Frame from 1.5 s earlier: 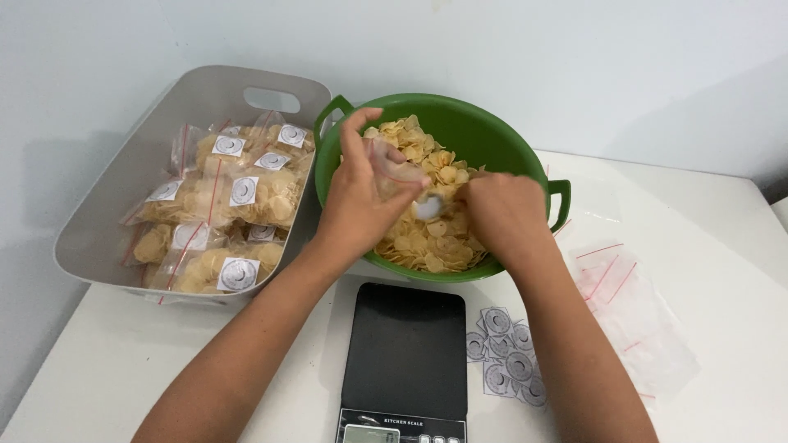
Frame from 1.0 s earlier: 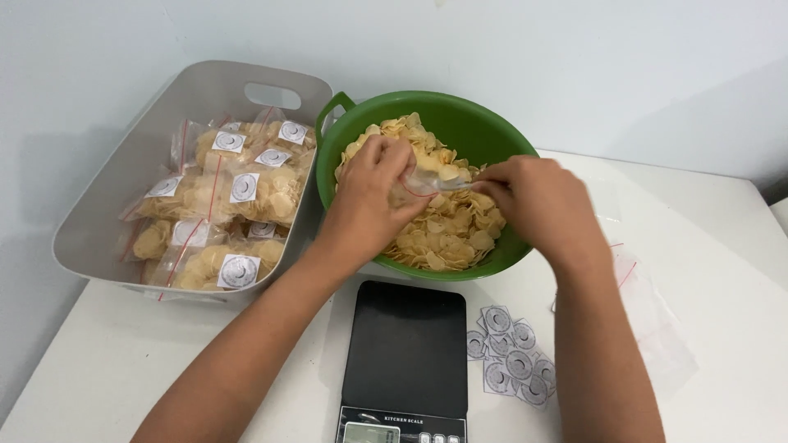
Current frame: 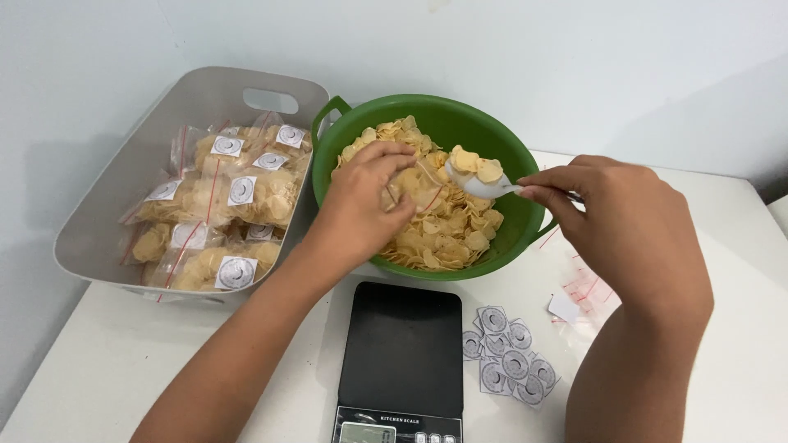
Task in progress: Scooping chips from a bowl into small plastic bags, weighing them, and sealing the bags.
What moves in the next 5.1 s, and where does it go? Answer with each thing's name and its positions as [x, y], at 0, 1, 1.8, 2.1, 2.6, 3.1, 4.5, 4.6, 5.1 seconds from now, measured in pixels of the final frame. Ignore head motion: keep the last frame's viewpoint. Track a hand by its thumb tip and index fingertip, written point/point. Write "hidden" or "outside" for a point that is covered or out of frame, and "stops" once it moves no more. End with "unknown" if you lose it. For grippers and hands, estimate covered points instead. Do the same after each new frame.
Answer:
metal spoon: [511, 188] [495, 146] [456, 217] [443, 241] stops
small clear zip bag of chips: [414, 194] [405, 187] [431, 232] [420, 334] [411, 339] [408, 357] stops
left hand: [406, 197]/[417, 162] [406, 182]/[406, 153] [428, 201]/[418, 128] [400, 282]/[402, 237] [379, 307]/[375, 283] [374, 347]/[368, 315] [362, 343]/[370, 330] [364, 346]/[372, 333] [371, 346]/[378, 334]
right hand: [528, 187]/[523, 193] [524, 155]/[522, 154] [428, 265]/[412, 237] [411, 367]/[384, 310] [418, 334]/[421, 301] [485, 315]/[460, 315] [444, 334]/[447, 358] stops

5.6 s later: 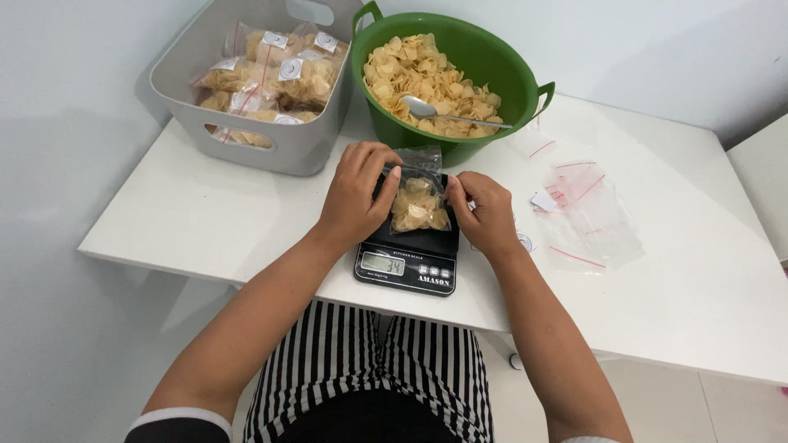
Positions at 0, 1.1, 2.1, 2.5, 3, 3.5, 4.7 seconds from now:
metal spoon: [451, 117] [451, 117] [451, 117] [451, 117] [451, 117] [451, 117] [462, 91]
small clear zip bag of chips: [419, 192] [419, 192] [419, 178] [441, 166] [467, 45] [445, 54] [439, 20]
left hand: [396, 167]/[401, 166] [398, 167]/[400, 171] [406, 171]/[402, 169] [431, 157]/[424, 133] outside/[456, 13] [442, 28]/[446, 28] [438, 36]/[424, 18]
right hand: [451, 176]/[449, 200] [450, 179]/[448, 204] [443, 177]/[444, 179] [453, 138]/[456, 147] [457, 31]/[483, 37] [460, 51]/[455, 38] [493, 100]/[476, 92]

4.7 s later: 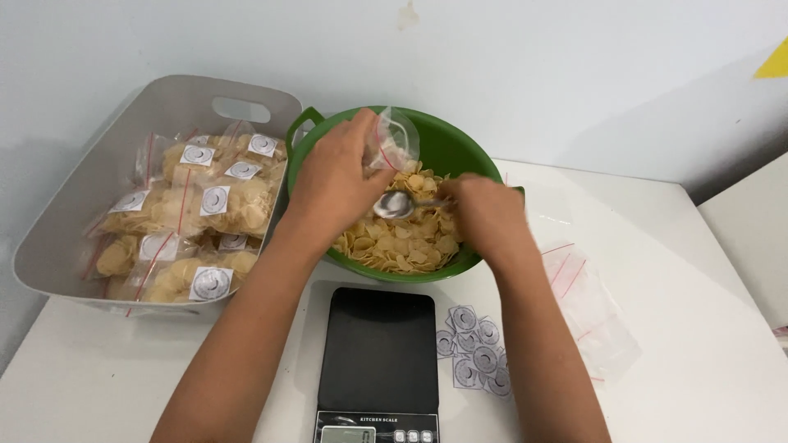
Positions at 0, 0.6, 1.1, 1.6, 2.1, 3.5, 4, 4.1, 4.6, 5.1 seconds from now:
metal spoon: [425, 204] [431, 210] [436, 198] [450, 197] [466, 164] [467, 189] [440, 199] [438, 201] [431, 182] [436, 160]
small clear zip bag of chips: [389, 150] [389, 167] [378, 168] [388, 184] [388, 177] [390, 163] [396, 169] stops
left hand: [390, 169]/[371, 150] [383, 187]/[373, 160] [372, 190]/[357, 165] [389, 208]/[372, 180] [396, 202]/[374, 174] [405, 191]/[369, 165] [410, 197]/[380, 173] stops
right hand: [461, 210]/[440, 200] [439, 216]/[433, 215] [454, 206]/[450, 203] [470, 208]/[472, 208] [486, 181]/[491, 180] [490, 196]/[488, 193] [466, 216]/[451, 209] [461, 215]/[447, 208] [434, 184]/[437, 173] [463, 140]/[447, 150]

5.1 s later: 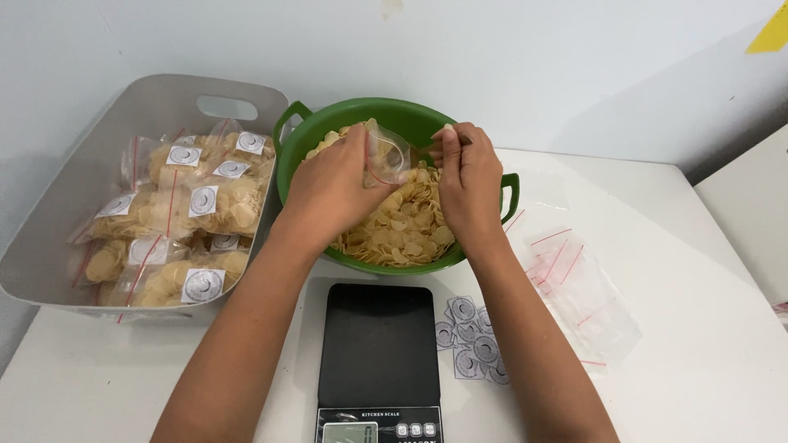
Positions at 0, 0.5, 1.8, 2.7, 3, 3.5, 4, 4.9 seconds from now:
metal spoon: [425, 150] [425, 149] [421, 163] [452, 149] [469, 129] [419, 162] [421, 173] [422, 170]
small clear zip bag of chips: [384, 159] [385, 160] [369, 149] [384, 165] stops
left hand: [403, 186]/[368, 162] [403, 188]/[368, 161] [385, 183]/[349, 157] [405, 188]/[369, 163] stops
right hand: [452, 128]/[436, 140] [448, 135]/[430, 142] [463, 144]/[437, 154] [522, 114]/[482, 138] [556, 120]/[504, 122] [432, 143]/[422, 154] [443, 139]/[424, 163] [458, 146]/[432, 159]

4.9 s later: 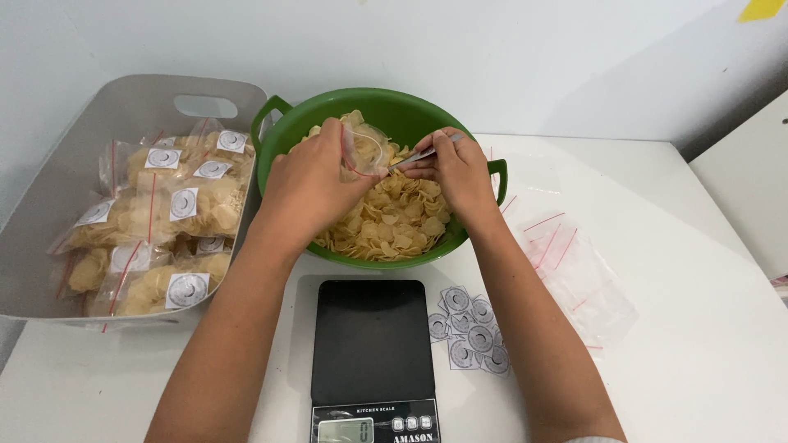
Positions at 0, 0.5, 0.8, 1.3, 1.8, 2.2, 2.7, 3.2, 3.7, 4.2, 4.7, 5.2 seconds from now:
metal spoon: [406, 160] [410, 137] [442, 122] [427, 139] [421, 147] [415, 180] [414, 198] [413, 220] stops
small clear zip bag of chips: [364, 151] [355, 146] [359, 152] [366, 161] [362, 147] [363, 147] [381, 146] [408, 139] [389, 157] [388, 162] [394, 165] [385, 163]
left hand: [384, 178]/[347, 162] [374, 175]/[335, 160] [378, 182]/[340, 165] [392, 179]/[346, 160] [381, 177]/[344, 155] [383, 174]/[346, 153] [421, 166]/[373, 136] [401, 134]/[383, 121] [392, 131]/[398, 134] [400, 140]/[390, 140] [409, 146]/[403, 146] [395, 151]/[388, 149]
right hand: [441, 134]/[416, 149] [466, 123]/[439, 131] [511, 102]/[486, 114] [494, 104]/[453, 127] [438, 130]/[428, 143] [427, 182]/[429, 176] [365, 203]/[364, 147] [382, 148]/[392, 149] [401, 140]/[388, 134] [395, 143]/[383, 148] [417, 133]/[402, 139] [402, 140]/[405, 139]

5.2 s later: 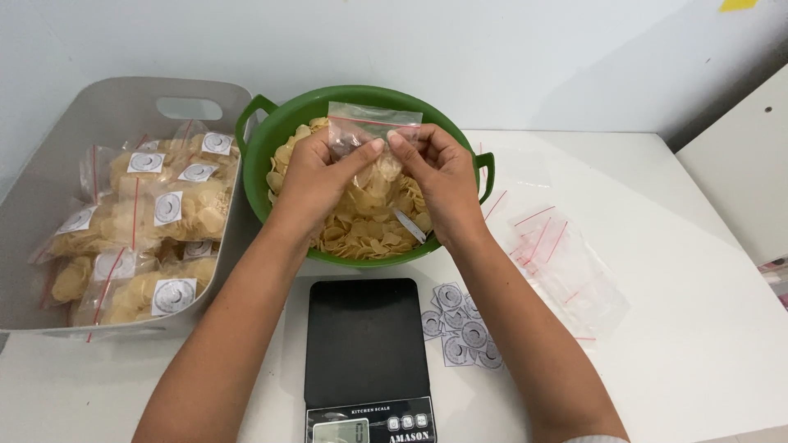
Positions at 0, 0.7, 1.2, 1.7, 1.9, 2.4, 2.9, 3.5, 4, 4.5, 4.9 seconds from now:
left hand: [381, 147]/[374, 146] [399, 162]/[399, 152] [389, 153]/[387, 148] [390, 155]/[387, 151] [391, 154]/[388, 151] [392, 156]/[389, 152] [391, 157]/[388, 152] [392, 156]/[391, 152] [392, 157]/[391, 153] [390, 157]/[391, 151] [385, 137]/[380, 141]

